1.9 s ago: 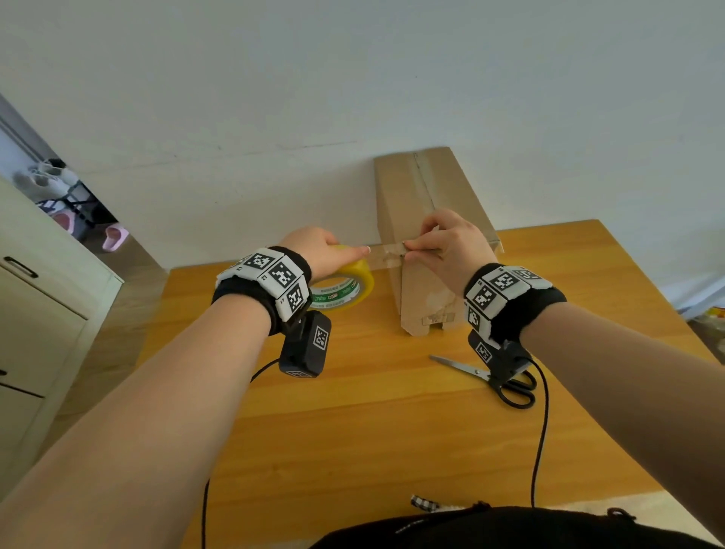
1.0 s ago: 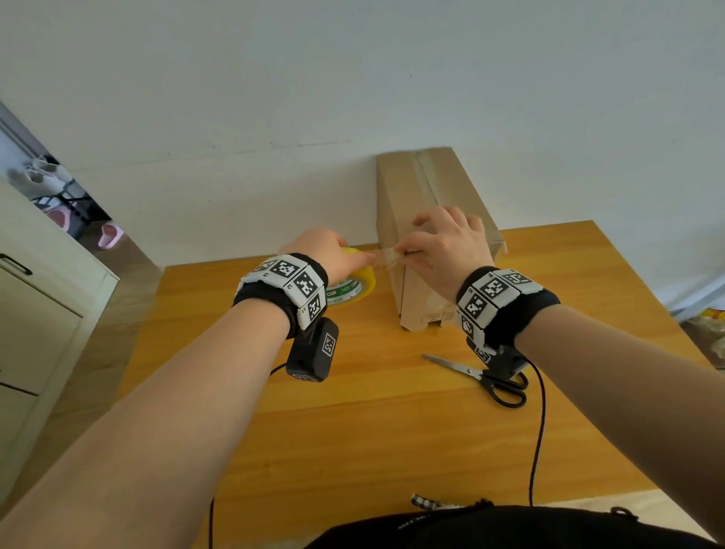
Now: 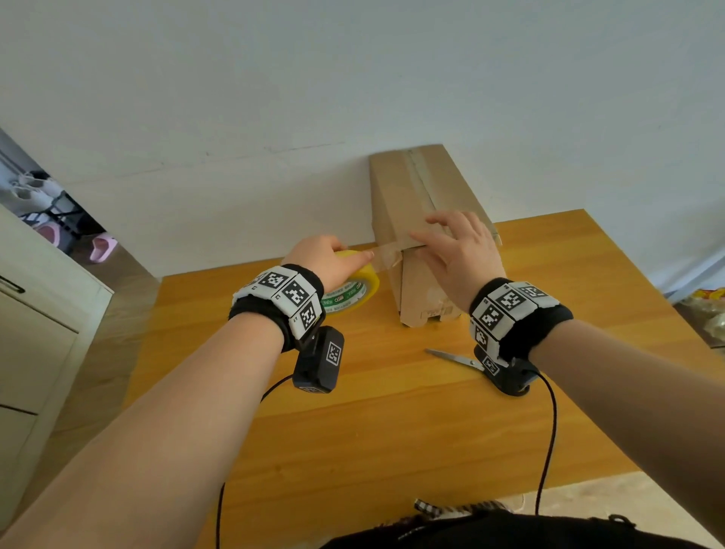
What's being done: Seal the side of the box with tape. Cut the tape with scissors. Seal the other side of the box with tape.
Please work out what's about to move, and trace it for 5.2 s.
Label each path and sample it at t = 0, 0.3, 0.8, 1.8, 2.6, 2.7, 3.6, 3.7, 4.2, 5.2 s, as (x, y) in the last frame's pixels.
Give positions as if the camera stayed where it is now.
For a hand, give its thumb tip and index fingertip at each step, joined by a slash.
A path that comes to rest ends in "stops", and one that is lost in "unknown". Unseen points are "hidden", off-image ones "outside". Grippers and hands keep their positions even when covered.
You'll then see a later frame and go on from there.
yellow tape roll: (349, 284) (355, 291) (366, 300) (359, 305) (359, 304) (359, 305) (357, 297) (356, 299) (344, 320) (337, 294)
black-handled scissors: (478, 364) (478, 364) (488, 366) (456, 346) (428, 320) (421, 316) (414, 317) (414, 318) (419, 353) (433, 380)
left hand: (372, 248)/(349, 253) (375, 250)/(371, 250) (385, 261)/(383, 257) (375, 261)/(375, 261) (372, 262)/(370, 261) (371, 262)/(369, 261) (367, 261)/(367, 263) (367, 265)/(367, 266) (355, 284)/(352, 281) (362, 257)/(332, 255)
right hand: (423, 250)/(412, 233) (465, 288)/(466, 287) (513, 372)/(506, 366) (455, 361)/(444, 339) (400, 330)/(415, 323) (394, 325)/(410, 317) (389, 325)/(409, 322) (390, 331)/(410, 327) (419, 361)/(441, 372) (400, 270)/(396, 267)

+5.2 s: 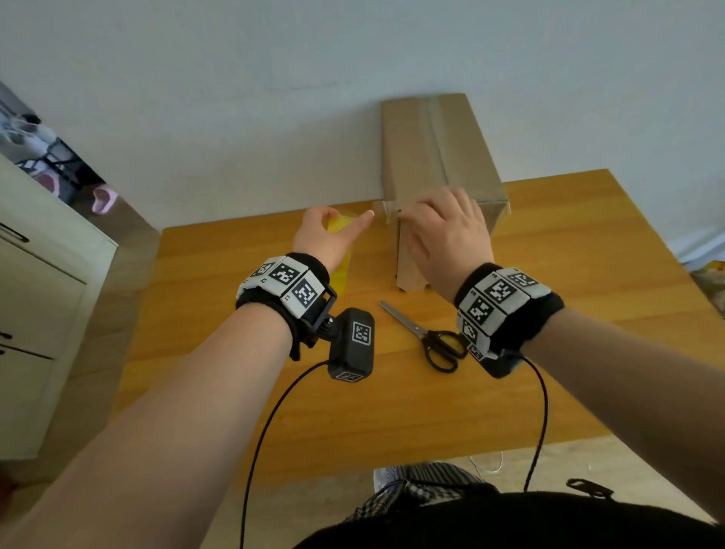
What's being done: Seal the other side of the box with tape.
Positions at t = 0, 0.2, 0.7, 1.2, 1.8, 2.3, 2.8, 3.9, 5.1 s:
yellow tape roll: (341, 249) (345, 237) (361, 239) (372, 242) (383, 254) (368, 264) (362, 257) (391, 216) (402, 253)
left hand: (369, 210)/(336, 209) (381, 201)/(335, 203) (390, 192)/(347, 211) (389, 195)/(356, 219) (389, 200)/(363, 222) (371, 198)/(346, 221) (355, 218)/(349, 221) (429, 193)/(394, 202) (433, 201)/(395, 203)
right hand: (408, 225)/(405, 222) (415, 215)/(402, 198) (415, 207)/(402, 189) (414, 210)/(402, 190) (415, 211)/(402, 194) (401, 225)/(410, 206) (420, 222)/(424, 224) (484, 188)/(529, 165) (470, 190)/(508, 152)

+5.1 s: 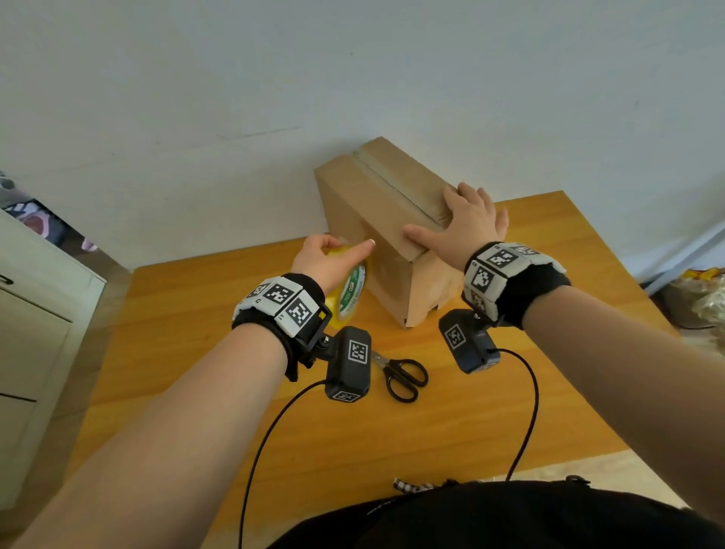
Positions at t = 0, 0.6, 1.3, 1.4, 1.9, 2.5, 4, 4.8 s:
yellow tape roll: (347, 288) (318, 281) (291, 299) (290, 297) (290, 296) (302, 295) (431, 330) (394, 329)
brown cardboard box: (399, 229) (397, 235) (409, 233) (410, 235) (393, 237) (389, 241) (397, 242) (397, 242)
left hand: (370, 238)/(340, 239) (322, 240)/(307, 238) (292, 261)/(279, 257) (288, 260)/(277, 255) (289, 258)/(280, 252) (304, 261)/(300, 253) (463, 312)/(423, 280) (411, 282)/(399, 296)
right hand: (406, 225)/(445, 186) (393, 249)/(403, 195) (331, 263)/(340, 209) (325, 263)/(340, 220) (355, 264)/(357, 230) (434, 246)/(405, 233) (455, 256)/(462, 263) (467, 221)/(468, 245)

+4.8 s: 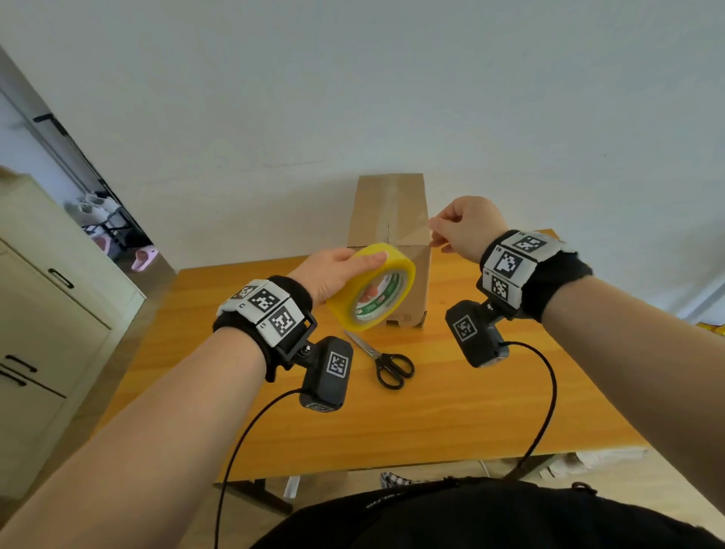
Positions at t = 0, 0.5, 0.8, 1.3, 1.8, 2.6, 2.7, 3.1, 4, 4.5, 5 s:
yellow tape roll: (373, 289) (338, 289) (325, 282) (313, 282) (277, 266) (276, 252) (275, 253) (277, 256) (278, 259) (277, 259) (293, 269)
left hand: (385, 251)/(379, 266) (353, 240)/(342, 260) (351, 253)/(328, 266) (338, 246)/(313, 266) (308, 244)/(270, 259) (310, 239)/(268, 243) (309, 240)/(266, 244) (309, 243)/(268, 249) (309, 243)/(274, 253) (306, 241)/(271, 251) (303, 242)/(298, 248)
right hand: (433, 216)/(433, 233) (453, 216)/(451, 228) (435, 228)/(442, 235) (450, 227)/(455, 236) (451, 229)/(455, 238) (434, 233)/(444, 249) (431, 233)/(441, 249) (431, 234)/(443, 250) (431, 237)/(451, 247) (350, 253)/(355, 227) (356, 258)/(355, 230)

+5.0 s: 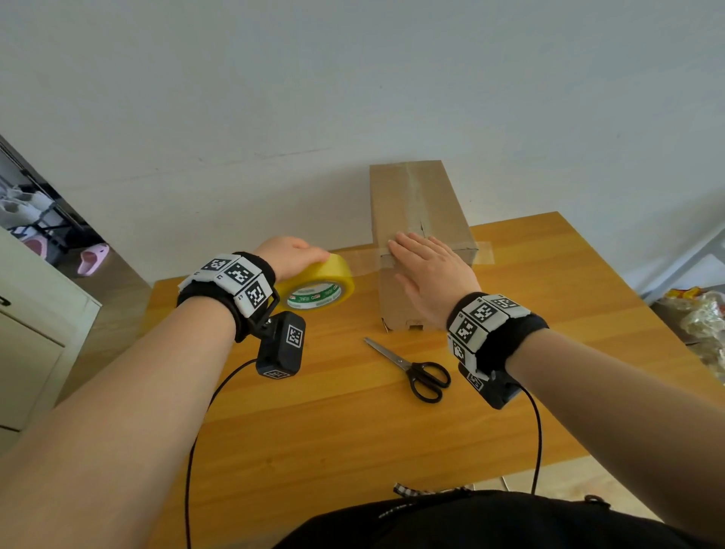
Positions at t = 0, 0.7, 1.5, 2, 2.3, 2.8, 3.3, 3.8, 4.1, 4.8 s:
yellow tape roll: (316, 283) (334, 281) (345, 276) (351, 271) (354, 266) stops
left hand: (328, 251)/(317, 256) (354, 250)/(337, 266) (378, 247)/(335, 264) (387, 246)/(339, 261) (391, 244)/(341, 261) stops
right hand: (395, 268)/(388, 234) (397, 272)/(387, 238) (398, 249)/(391, 232) (410, 249)/(409, 243) (422, 257)/(414, 247) (452, 254)/(467, 217) (448, 256)/(472, 224) (463, 252)/(476, 231) (477, 249)/(473, 243) (459, 238)/(457, 241)

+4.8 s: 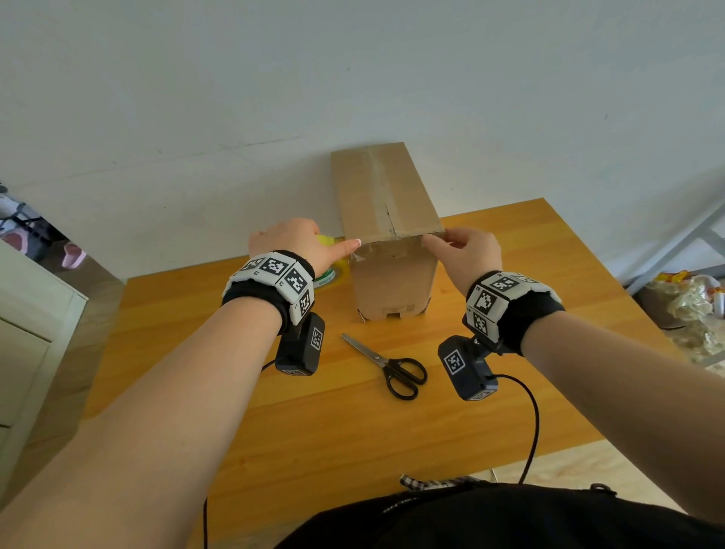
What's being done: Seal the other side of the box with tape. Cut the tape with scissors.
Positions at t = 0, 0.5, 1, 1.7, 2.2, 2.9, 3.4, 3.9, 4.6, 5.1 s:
yellow tape roll: (325, 265) (327, 266) (317, 263) (314, 259) (308, 256) (295, 257) (298, 264) (308, 275) (305, 280) (308, 286)
left hand: (362, 239)/(313, 258) (362, 240)/(313, 258) (349, 238)/(305, 256) (328, 238)/(307, 252) (334, 242)/(297, 255) (315, 230)/(286, 242) (325, 235)/(292, 254) (332, 237)/(300, 244) (323, 254)/(308, 272) (323, 258)/(303, 273)
right hand: (430, 233)/(429, 236) (383, 256)/(370, 233) (376, 244)/(367, 234) (355, 251)/(369, 245) (356, 238)/(373, 244) (345, 239)/(347, 233) (346, 247)/(338, 241) (357, 250)/(355, 249) (369, 271)/(375, 268) (398, 380)/(400, 364)

